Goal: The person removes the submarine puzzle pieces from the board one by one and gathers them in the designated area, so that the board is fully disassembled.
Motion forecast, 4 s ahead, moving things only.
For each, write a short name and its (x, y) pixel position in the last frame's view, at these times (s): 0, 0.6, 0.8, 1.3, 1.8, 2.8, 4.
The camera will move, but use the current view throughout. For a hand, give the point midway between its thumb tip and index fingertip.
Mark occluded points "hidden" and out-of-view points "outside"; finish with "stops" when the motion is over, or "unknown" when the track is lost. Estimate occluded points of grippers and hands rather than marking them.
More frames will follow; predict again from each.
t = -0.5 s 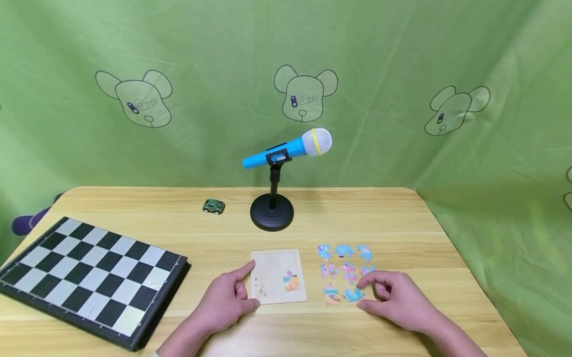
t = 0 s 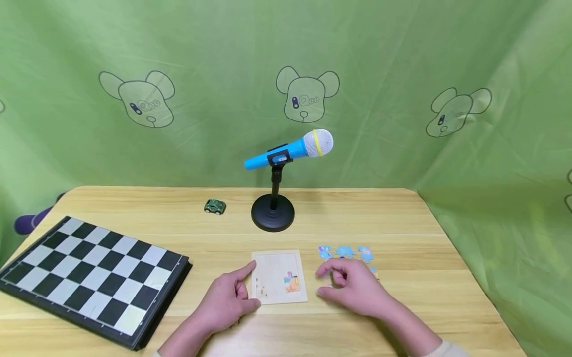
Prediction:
orange submarine puzzle piece: (292, 283) (292, 283) (290, 282) (288, 283) (298, 281) (348, 285) hidden
right hand: (331, 284) (308, 282) (305, 283) (304, 283) (314, 280) (363, 286) unknown

